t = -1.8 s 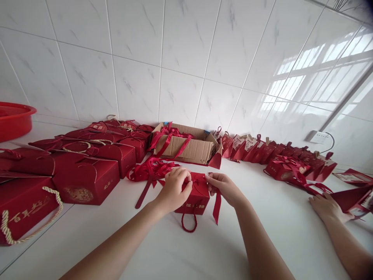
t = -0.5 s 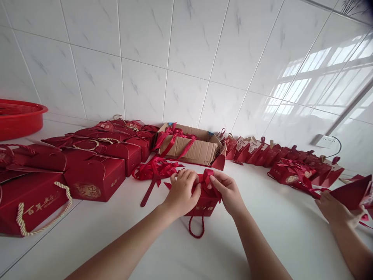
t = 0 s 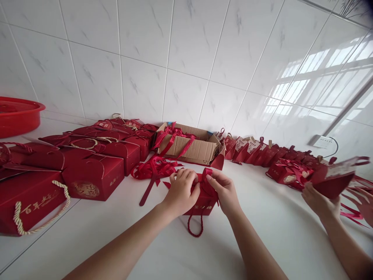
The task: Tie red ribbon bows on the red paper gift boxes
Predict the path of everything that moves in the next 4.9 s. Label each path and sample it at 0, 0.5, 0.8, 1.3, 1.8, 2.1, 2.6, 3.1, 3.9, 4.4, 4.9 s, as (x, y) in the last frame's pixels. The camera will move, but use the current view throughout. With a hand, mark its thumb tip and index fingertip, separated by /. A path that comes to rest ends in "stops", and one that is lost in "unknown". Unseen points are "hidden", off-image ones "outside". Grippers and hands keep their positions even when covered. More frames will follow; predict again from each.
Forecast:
left hand: (196, 183)/(197, 186) (202, 183)/(203, 183) (208, 185)/(206, 185) (202, 183)/(201, 193) (197, 189)/(200, 189) (200, 179)/(199, 184) (203, 177)/(202, 176) (201, 176)/(201, 177) stops
right hand: (208, 176)/(205, 173) (206, 177)/(205, 177) (205, 178)/(204, 179) (207, 176)/(205, 178) (209, 174)/(207, 172) (208, 175)/(207, 177) (202, 181)/(201, 178) (202, 181)/(199, 179) (203, 180)/(200, 178) (202, 179)/(199, 180) (208, 175)/(206, 178)

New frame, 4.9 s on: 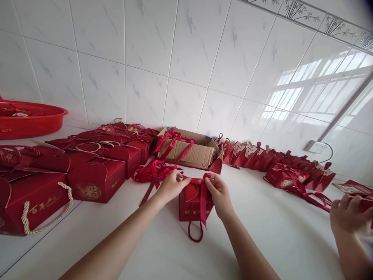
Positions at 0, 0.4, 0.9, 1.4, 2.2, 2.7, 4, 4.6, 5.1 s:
small red gift box with ribbon bow and cord handle: (195, 201) (195, 200) (196, 207) (188, 214) (189, 210) (189, 210) (189, 205) stops
right hand: (207, 178)/(205, 181) (205, 178)/(204, 183) (200, 183)/(199, 187) (193, 192)/(194, 202) (197, 186)/(197, 196) (199, 185)/(202, 183) (199, 183)/(195, 188) (196, 185)/(192, 189) unknown

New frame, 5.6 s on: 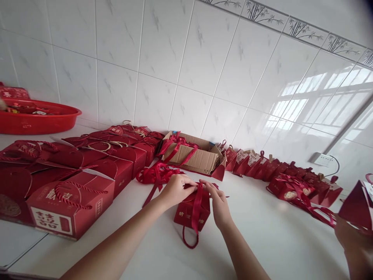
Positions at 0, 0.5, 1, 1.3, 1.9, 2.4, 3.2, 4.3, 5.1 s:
right hand: (207, 183)/(198, 186) (204, 187)/(197, 191) (205, 191)/(201, 188) (211, 191)/(208, 185) (205, 185)/(204, 178) (204, 187)/(203, 180) (204, 186)/(200, 187) (198, 193)/(200, 184) (202, 188)/(203, 184)

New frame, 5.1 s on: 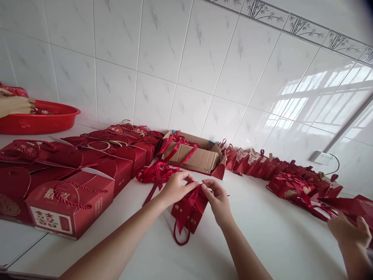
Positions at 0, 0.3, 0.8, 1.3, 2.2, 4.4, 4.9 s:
small red gift box with ribbon bow and cord handle: (190, 209) (190, 209) (190, 208) (190, 206) (190, 205) (174, 212) (191, 196)
left hand: (199, 182)/(195, 185) (199, 183)/(195, 184) (198, 184)/(194, 185) (195, 178)/(193, 179) (194, 176)/(192, 177) (174, 167)/(176, 174) (173, 168)/(173, 173)
right hand: (202, 187)/(202, 183) (204, 185)/(204, 183) (210, 187)/(198, 185) (207, 189)/(192, 188) (209, 185)/(199, 188) (189, 234)/(183, 188) (192, 210)/(198, 180)

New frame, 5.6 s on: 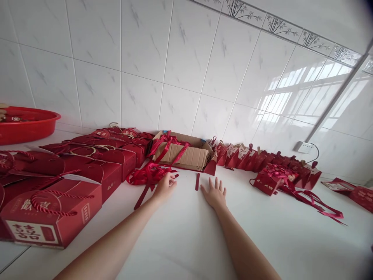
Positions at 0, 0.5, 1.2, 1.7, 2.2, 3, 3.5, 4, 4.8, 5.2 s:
bunch of loose red ribbons: (148, 174) (148, 174) (148, 174) (148, 174) (148, 174) (148, 174) (148, 174) (156, 171) (159, 166) (161, 166)
left hand: (177, 182)/(174, 179) (185, 189)/(179, 181) (193, 192)/(182, 172) (192, 193)/(186, 176) (194, 196)/(202, 183) (192, 184)/(176, 169) (191, 184)/(174, 172) (183, 173)/(170, 168) (181, 170)/(177, 170) (178, 171)/(180, 171)
right hand: (202, 185)/(210, 178) (203, 186)/(210, 180) (205, 187)/(213, 182) (206, 187)/(213, 183) (205, 188)/(218, 178) (203, 188)/(216, 179) (200, 182)/(212, 176) (194, 178)/(208, 172) (192, 172)/(198, 167) (194, 170)/(195, 169)

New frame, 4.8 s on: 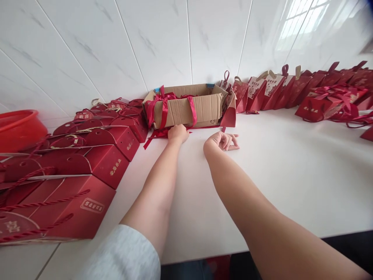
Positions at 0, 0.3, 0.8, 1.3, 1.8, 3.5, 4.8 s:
bunch of loose red ribbons: (161, 134) (161, 133) (161, 133) (172, 133) (172, 132) (169, 115) (186, 125)
left hand: (189, 131)/(185, 132) (186, 133)/(187, 132) (184, 134)/(187, 133) (166, 121)/(166, 123) (162, 121)/(164, 122) (155, 122)/(156, 123) (174, 130)/(178, 120)
right hand: (203, 130)/(208, 122) (205, 127)/(205, 126) (216, 139)/(218, 133) (224, 146)/(220, 142) (223, 143)/(223, 136) (240, 124)/(250, 132) (243, 131)/(252, 139)

